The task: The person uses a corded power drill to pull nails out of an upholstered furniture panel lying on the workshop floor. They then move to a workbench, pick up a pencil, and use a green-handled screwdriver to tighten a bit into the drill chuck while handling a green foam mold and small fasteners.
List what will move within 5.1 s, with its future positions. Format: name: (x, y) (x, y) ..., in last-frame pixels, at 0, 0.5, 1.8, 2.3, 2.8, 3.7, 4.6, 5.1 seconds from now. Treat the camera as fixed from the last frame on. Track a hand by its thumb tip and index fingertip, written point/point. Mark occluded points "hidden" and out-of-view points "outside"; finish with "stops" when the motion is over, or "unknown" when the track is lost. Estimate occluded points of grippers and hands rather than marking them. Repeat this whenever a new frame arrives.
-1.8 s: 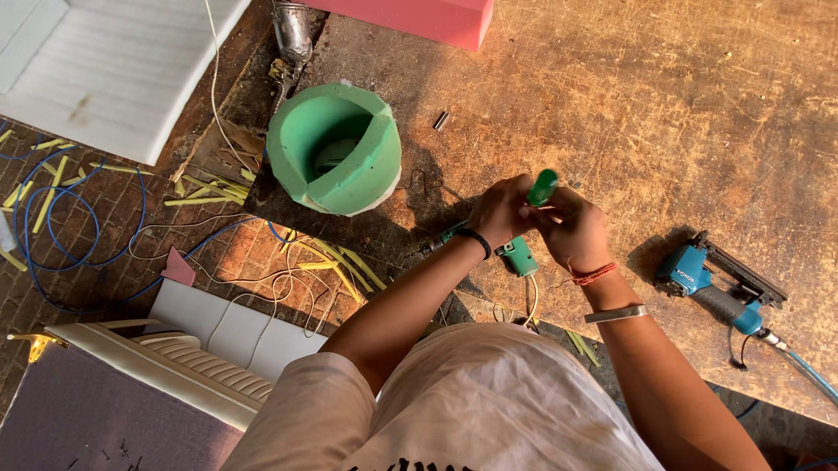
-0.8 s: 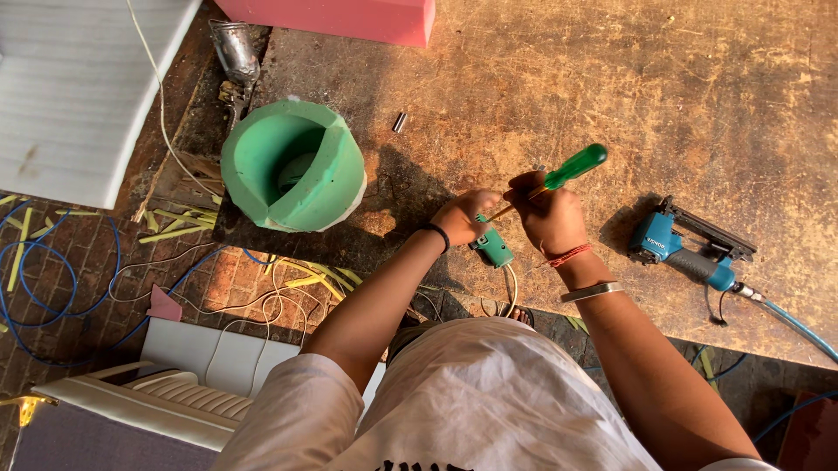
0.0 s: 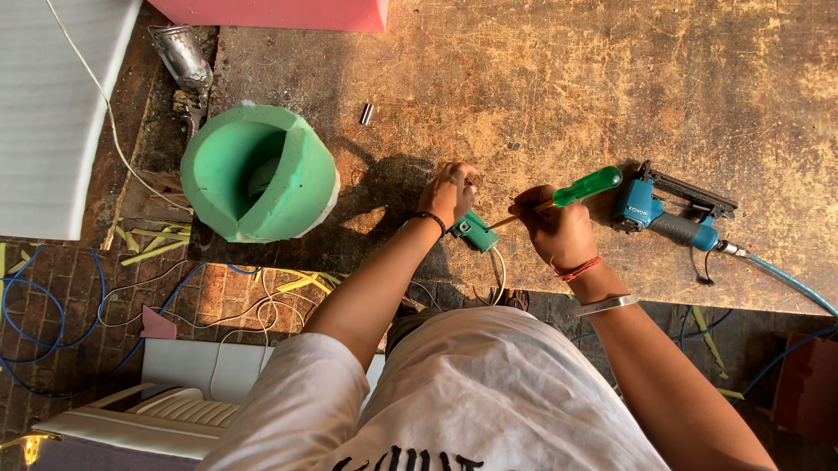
green-handled screwdriver: (557, 200) (540, 187) (519, 208) (530, 173) (532, 170) (525, 194) (524, 210) (521, 208)
green corded power drill: (461, 222) (461, 222) (452, 219) (440, 217) stops
left hand: (471, 186)/(473, 176) (501, 223)/(509, 226) (461, 244)/(468, 207) (511, 219)/(503, 207) (515, 214)/(500, 198) (498, 219)/(509, 223) (506, 246)/(495, 221) (501, 244)/(499, 221)
right hand: (517, 212)/(520, 203) (538, 194)/(548, 161) (533, 198)/(546, 224) (509, 161)/(524, 148) (508, 168)/(521, 131) (510, 203)/(510, 188) (509, 218)/(512, 194) (499, 217)/(504, 201)

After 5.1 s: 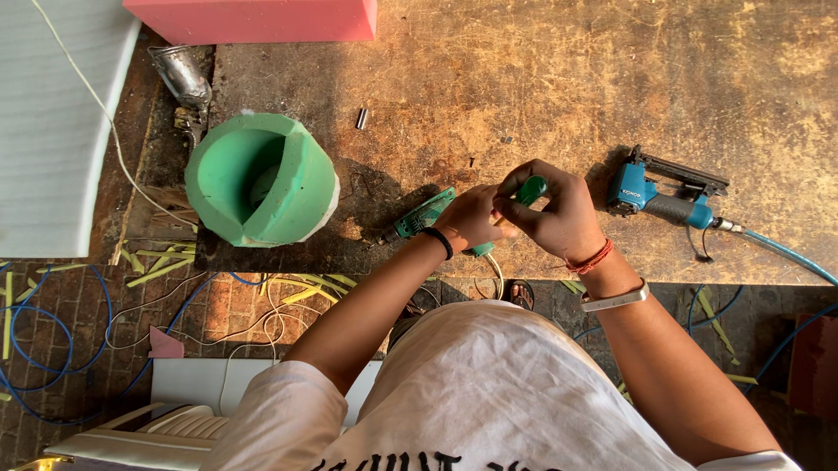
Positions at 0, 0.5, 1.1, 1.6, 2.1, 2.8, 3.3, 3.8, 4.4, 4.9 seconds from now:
green-handled screwdriver: (522, 199) (519, 197) (531, 194) (588, 194) (598, 191) (514, 161) (516, 160) (496, 160) (498, 146) (495, 152)
left hand: (505, 238)/(501, 215) (510, 234)/(510, 211) (505, 234)/(500, 215) (473, 237)/(481, 237) (477, 188)/(465, 197) (427, 230)/(443, 202) (430, 230)/(446, 200) (432, 226)/(446, 196) (435, 223)/(448, 190) (435, 218)/(449, 188)
right hand: (502, 206)/(506, 190) (497, 209)/(498, 197) (501, 212)/(500, 198) (552, 204)/(553, 196) (562, 194)/(565, 188) (497, 161)/(515, 148) (499, 159)/(516, 145) (478, 161)/(491, 152) (480, 147)/(494, 136) (480, 158)/(492, 147)

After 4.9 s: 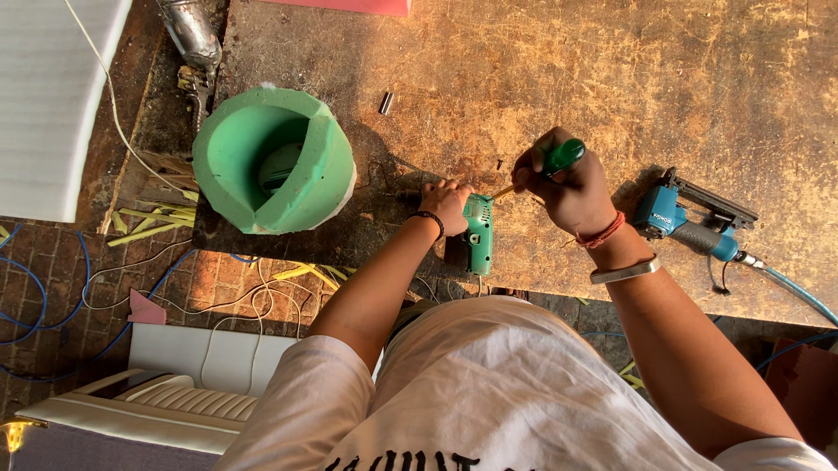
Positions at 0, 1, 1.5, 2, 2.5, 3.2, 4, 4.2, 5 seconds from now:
green-handled screwdriver: (545, 171) (535, 134) (569, 138) (556, 138) (543, 119) (537, 120) (529, 118) stops
green corded power drill: (477, 222) (462, 205) stops
left hand: (453, 220)/(469, 190) (501, 190)/(517, 169) (532, 170)/(535, 167) (528, 177)/(518, 167) (529, 167)/(525, 155) (524, 161)/(512, 152) (519, 145)/(523, 143) (517, 147)/(518, 147) (523, 167)/(504, 150)
right hand: (526, 176)/(543, 167) (529, 138)/(542, 140) (575, 108)/(599, 95) (582, 91)/(573, 113) (525, 116)/(555, 99) (532, 111)/(553, 80) (537, 107)/(532, 72) (528, 110)/(538, 70) (513, 116)/(535, 96)

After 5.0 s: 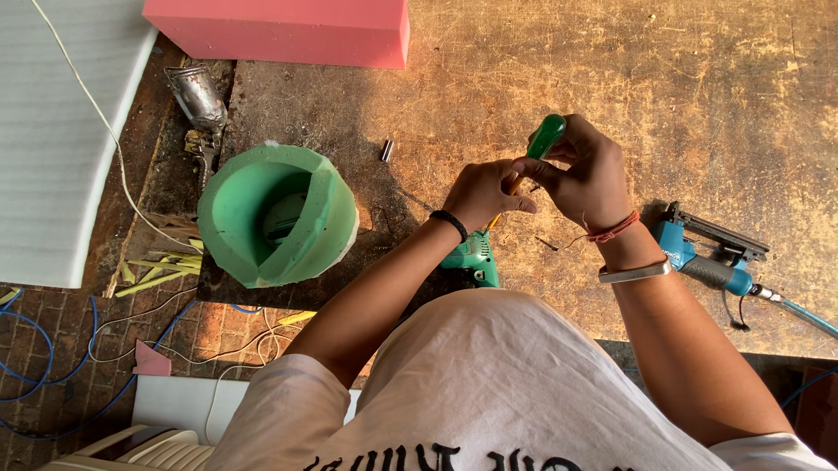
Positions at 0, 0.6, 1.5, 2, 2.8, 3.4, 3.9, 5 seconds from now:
green-handled screwdriver: (530, 160) (525, 157) (498, 170) (516, 162) (522, 183) (538, 187) (538, 181) (477, 182)
green corded power drill: (473, 253) (473, 253) (473, 253) (473, 253) (473, 253) (473, 253) (473, 253) (451, 248)
left hand: (532, 210)/(511, 194) (536, 208)/(518, 191) (513, 211)/(501, 191) (516, 213)/(519, 200) (476, 235)/(481, 233) (468, 235)/(480, 224) (472, 233)/(474, 226) (408, 238)/(410, 227)
right hand: (520, 165)/(541, 146) (519, 163)/(528, 137) (508, 181)/(513, 153) (501, 176)/(504, 150) (517, 190)/(518, 174) (530, 194)/(536, 181) (530, 186)/(539, 174) (469, 192)/(471, 177)

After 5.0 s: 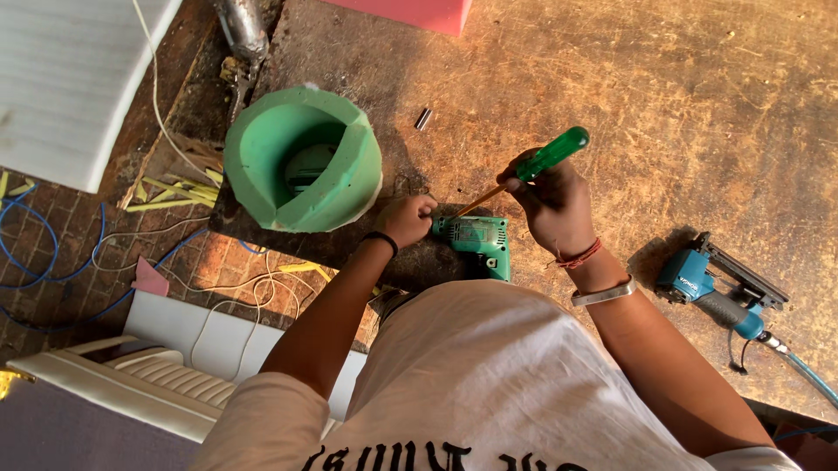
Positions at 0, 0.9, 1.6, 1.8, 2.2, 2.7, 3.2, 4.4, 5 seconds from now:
green-handled screwdriver: (521, 175) (540, 151) (532, 143) (531, 141) (522, 144) (511, 151) (500, 169) (462, 149) (479, 141)
green corded power drill: (477, 237) (473, 245) (469, 240) (470, 239) (468, 237) (454, 230) stops
left hand: (430, 217)/(434, 206) (461, 207)/(477, 206) (456, 205)/(471, 205) (454, 203)/(472, 204) (454, 203)/(473, 203) (493, 192)/(510, 177) (487, 194)/(493, 200) (480, 164)/(480, 162) (480, 163)/(487, 154)
right hand: (510, 184)/(516, 169) (528, 161)/(530, 143) (528, 146)/(527, 132) (525, 144)/(524, 132) (514, 149)/(512, 138) (497, 163)/(494, 151) (510, 91)/(520, 138) (429, 94)/(449, 122) (454, 97)/(469, 114)

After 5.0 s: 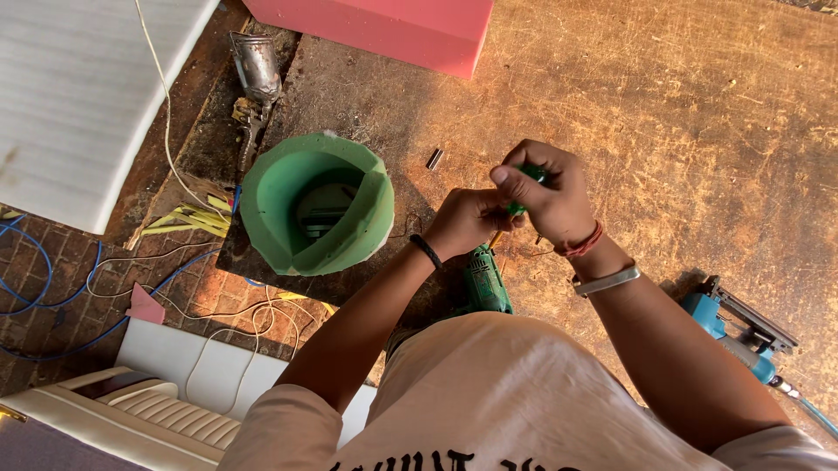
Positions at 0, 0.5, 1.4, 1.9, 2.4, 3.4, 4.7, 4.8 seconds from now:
green-handled screwdriver: (516, 205) (529, 201) (535, 200) (527, 184) (517, 192) (552, 248) (501, 320) (507, 306)
green corded power drill: (484, 281) (484, 281) (484, 281) (484, 281) (484, 281) (502, 286) stops
left hand: (511, 220)/(519, 212) (528, 226)/(515, 211) (529, 217)/(534, 211) (522, 213)/(512, 197) (515, 216)/(505, 205) (457, 276)/(465, 255) (462, 285)/(469, 264) (460, 287)/(464, 271)
right hand: (499, 171)/(512, 186) (512, 190)/(517, 180) (514, 185)/(522, 158) (507, 185)/(526, 161) (501, 200)/(522, 176) (532, 239)/(538, 237) (527, 285)/(517, 305) (543, 269)/(535, 305)

